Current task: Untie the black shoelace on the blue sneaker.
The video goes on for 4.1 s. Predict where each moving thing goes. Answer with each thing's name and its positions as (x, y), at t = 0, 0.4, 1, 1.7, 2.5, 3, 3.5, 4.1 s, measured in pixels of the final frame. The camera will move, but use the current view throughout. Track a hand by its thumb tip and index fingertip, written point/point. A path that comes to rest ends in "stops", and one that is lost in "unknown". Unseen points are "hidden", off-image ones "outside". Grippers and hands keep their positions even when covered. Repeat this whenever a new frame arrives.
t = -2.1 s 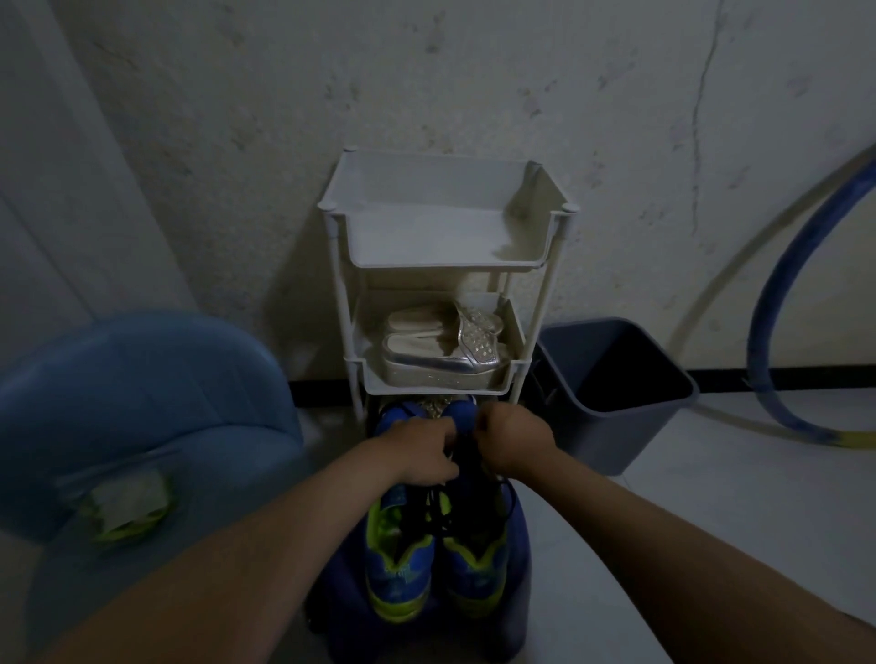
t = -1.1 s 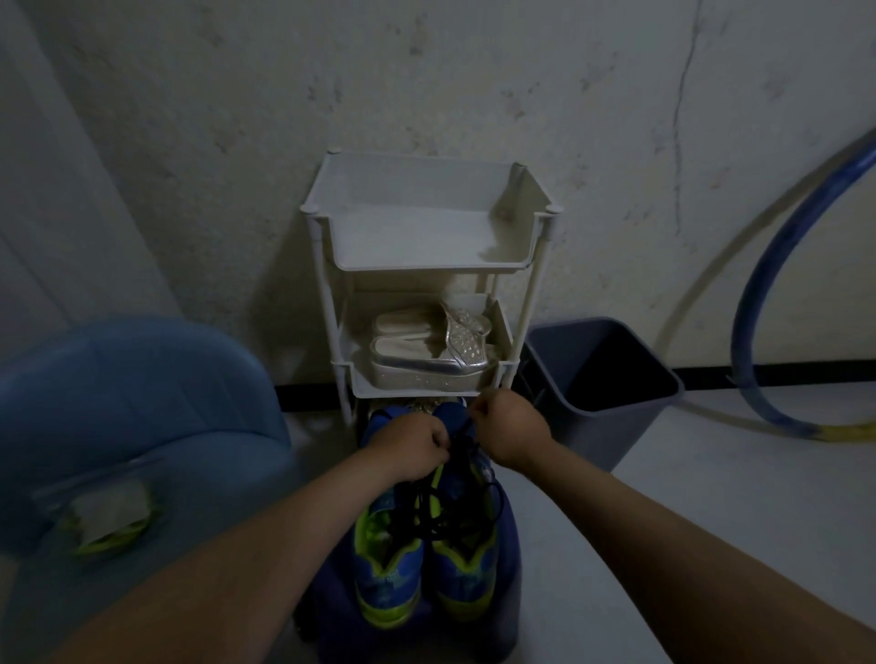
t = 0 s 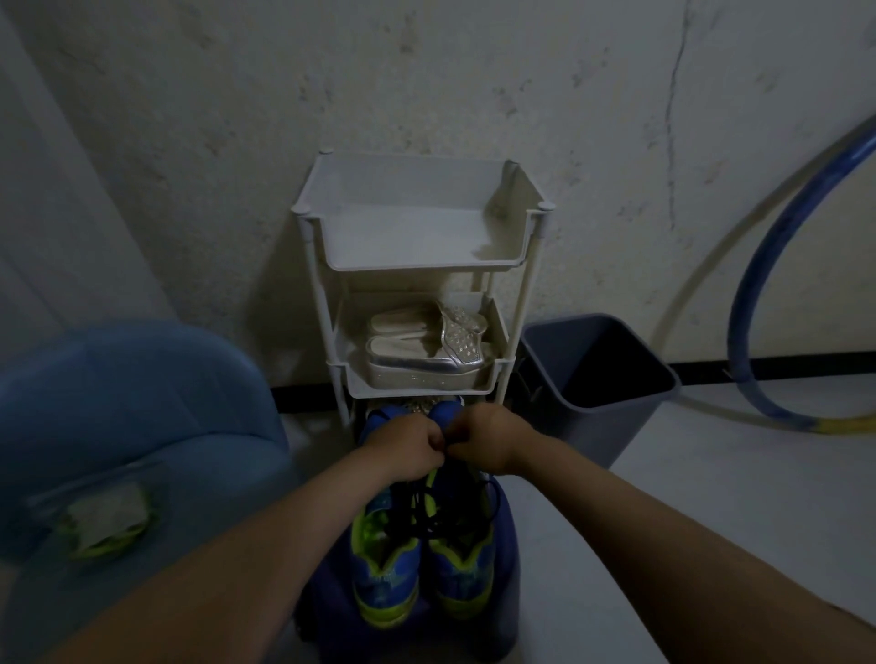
black shoelace: (450, 463) (460, 437) (464, 439) (463, 443) (467, 453) (453, 443) (442, 435) (450, 424)
left hand: (438, 457)/(443, 456) (443, 455)/(444, 450) (441, 457)/(443, 450) (442, 458)/(444, 456) (453, 445)/(455, 441) (428, 430)/(444, 425) (416, 416)/(429, 421) (433, 396)/(436, 410)
right hand: (448, 449)/(447, 450) (481, 401)/(482, 414) (478, 403)/(478, 412) (471, 409)/(474, 420) (477, 450)/(470, 447) (466, 453)/(460, 444) (465, 451)/(466, 445) (461, 447)/(464, 447)

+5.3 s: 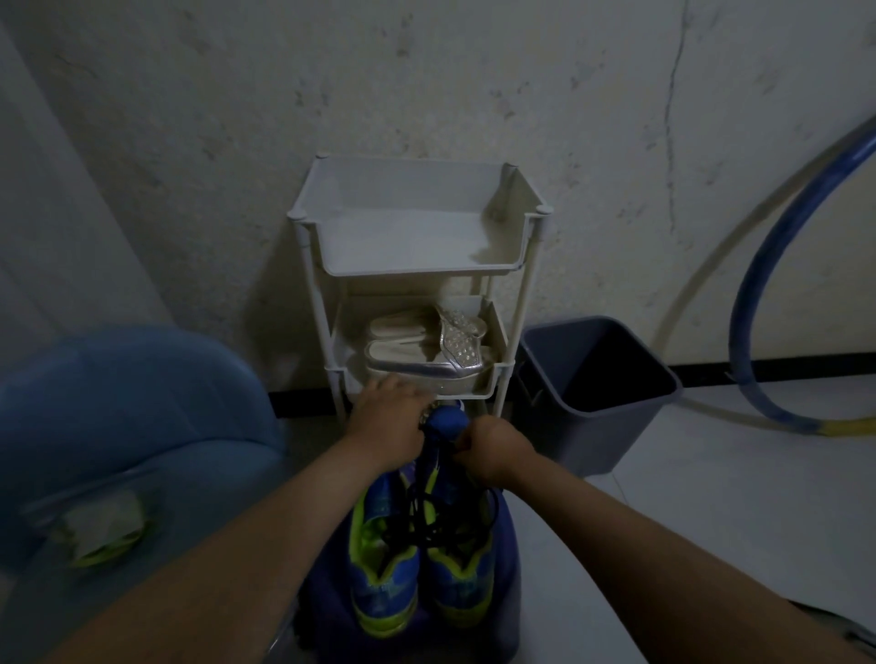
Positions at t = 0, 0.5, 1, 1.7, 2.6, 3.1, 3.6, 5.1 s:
black shoelace: (441, 444) (440, 429) (452, 448) (431, 443) (457, 445) (448, 462) (462, 442) (456, 416)
left hand: (425, 430)/(435, 397) (412, 396)/(410, 409) (453, 445)/(456, 430) (370, 403)/(361, 403) (436, 467)/(441, 447) (436, 456)/(438, 461) (442, 454)/(439, 460) (463, 396)/(465, 410)
right hand: (458, 450)/(463, 452) (462, 455)/(461, 452) (456, 453)/(462, 459) (464, 456)/(452, 448) (473, 423)/(475, 423) (446, 448)/(448, 450) (481, 415)/(466, 389) (445, 443)/(456, 454)

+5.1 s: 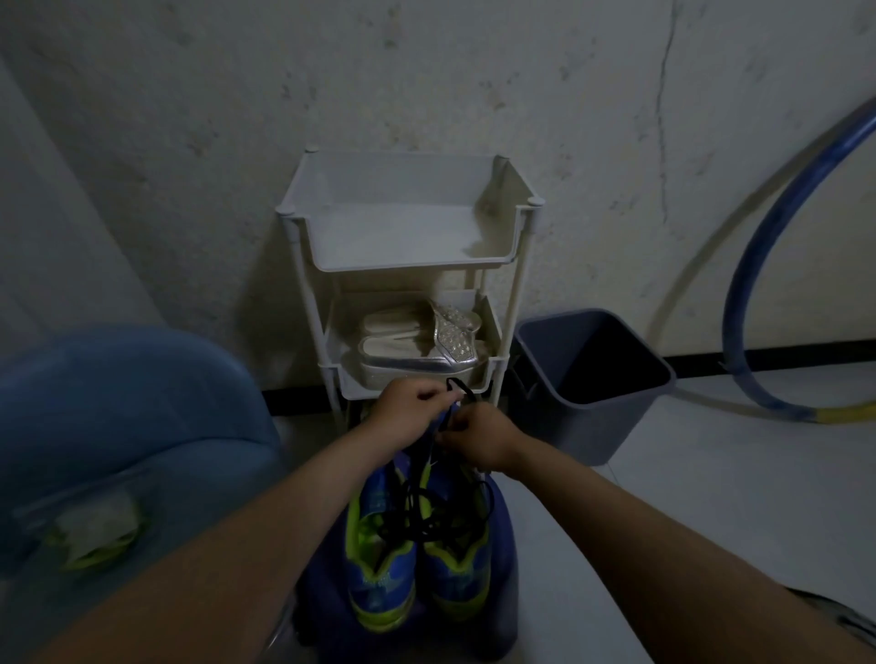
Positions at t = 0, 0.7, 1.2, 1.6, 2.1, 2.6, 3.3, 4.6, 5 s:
black shoelace: (450, 411) (460, 434) (456, 439) (465, 444) (463, 446) (449, 447) (447, 444) (438, 413) (448, 434)
left hand: (458, 391)/(459, 405) (438, 445)/(434, 450) (435, 438)/(439, 436) (438, 428)/(447, 421) (445, 433)/(448, 436) (440, 429)/(440, 433) (445, 429)/(447, 429) (408, 377)/(420, 378) (451, 406)/(446, 406)
right hand: (440, 438)/(451, 449) (485, 374)/(477, 387) (465, 410)/(466, 429) (483, 429)/(491, 403) (475, 436)/(468, 422) (449, 445)/(447, 430) (456, 445)/(449, 436) (450, 435)/(450, 440) (451, 424)/(454, 437)

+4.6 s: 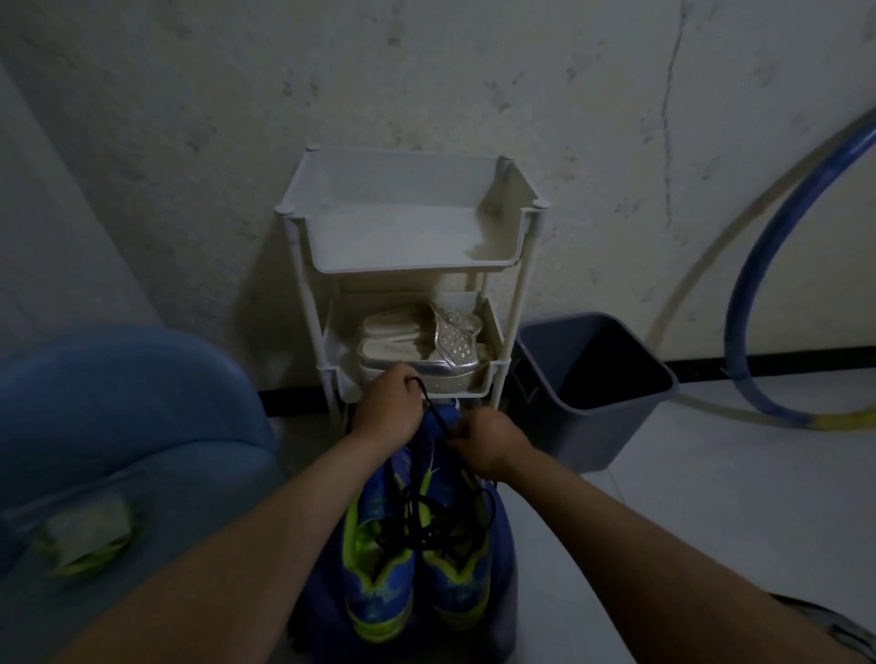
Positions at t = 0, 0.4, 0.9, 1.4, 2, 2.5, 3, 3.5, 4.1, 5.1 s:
black shoelace: (438, 418) (449, 440) (430, 398) (442, 438) (432, 430) (435, 437) (423, 441) (437, 445) (442, 443) (448, 447)
left hand: (409, 381)/(421, 382) (452, 411)/(447, 411) (381, 331)/(393, 355) (441, 406)/(439, 415) (391, 371)/(387, 389) (422, 414)/(417, 427) (386, 422)/(389, 413) (430, 463)/(430, 439) (436, 446)/(436, 447) (436, 446)/(439, 447)
right hand: (451, 440)/(450, 445) (451, 429)/(454, 443) (444, 436)/(449, 444) (443, 426)/(445, 438) (446, 438)/(450, 445) (447, 436)/(444, 441) (444, 447)/(446, 440) (442, 433)/(444, 436) (446, 441)/(433, 432) (454, 436)/(455, 444)

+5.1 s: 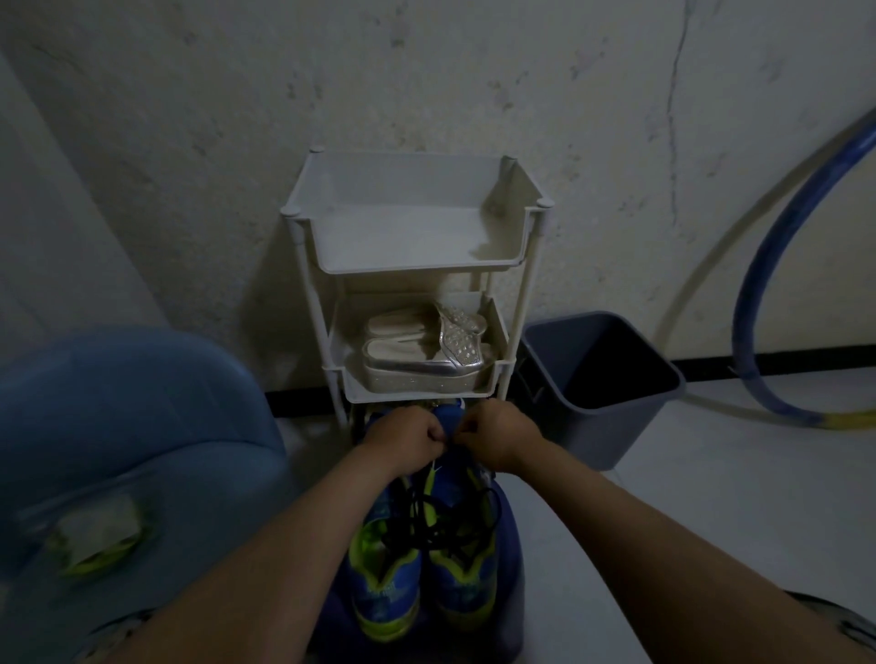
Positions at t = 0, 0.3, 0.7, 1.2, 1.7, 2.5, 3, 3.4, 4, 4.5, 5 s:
black shoelace: (453, 446) (468, 434) (450, 443) (464, 426) (451, 412) (460, 409) (457, 406) (469, 422) (463, 442) (458, 441) (452, 440)
left hand: (441, 446)/(444, 447) (445, 444)/(443, 442) (445, 441)/(443, 446) (448, 440)/(444, 440) (458, 393)/(458, 391) (447, 434)/(442, 440) (452, 403)/(458, 407) (453, 418)/(464, 406) (448, 438)/(454, 434) (445, 433)/(447, 431) (444, 428)/(445, 439)
right hand: (460, 436)/(460, 444) (495, 384)/(483, 385) (452, 439)/(451, 440) (493, 393)/(478, 383) (448, 432)/(451, 443) (470, 397)/(460, 396) (472, 418)/(457, 413) (484, 404)/(476, 417) (478, 443)/(471, 435) (459, 439)/(457, 432) (462, 437)/(456, 439)

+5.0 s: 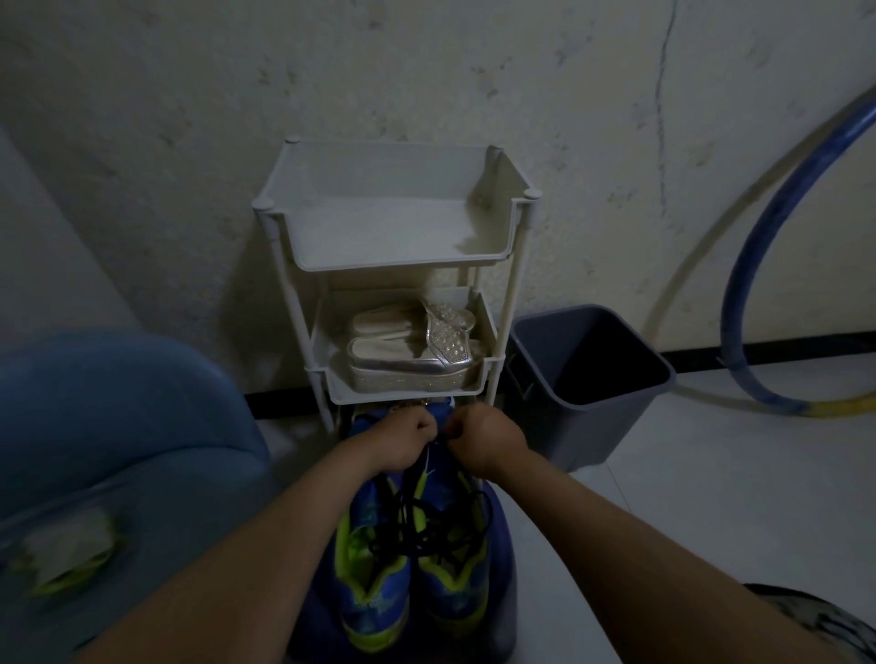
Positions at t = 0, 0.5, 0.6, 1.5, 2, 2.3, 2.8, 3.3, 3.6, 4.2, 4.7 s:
black shoelace: (441, 441) (443, 433) (447, 433) (445, 421) (435, 405) (434, 398) (435, 394) (434, 391) (434, 377) (435, 395) (439, 382)
left hand: (432, 428)/(433, 441) (440, 430)/(441, 433) (443, 426)/(443, 429) (436, 407)/(433, 419) (444, 416)/(442, 419) (426, 368)/(431, 372) (440, 420)/(441, 417) (428, 358)/(431, 376) (423, 381)/(431, 373) (427, 357)/(428, 377) (433, 408)/(441, 398)
right hand: (451, 438)/(445, 439) (442, 431)/(448, 421) (442, 437)/(447, 438) (447, 422)/(449, 431) (439, 394)/(436, 397) (443, 434)/(447, 442) (434, 388)/(440, 405) (444, 422)/(439, 429) (437, 401)/(445, 417) (450, 402)/(442, 408) (438, 398)/(446, 414)

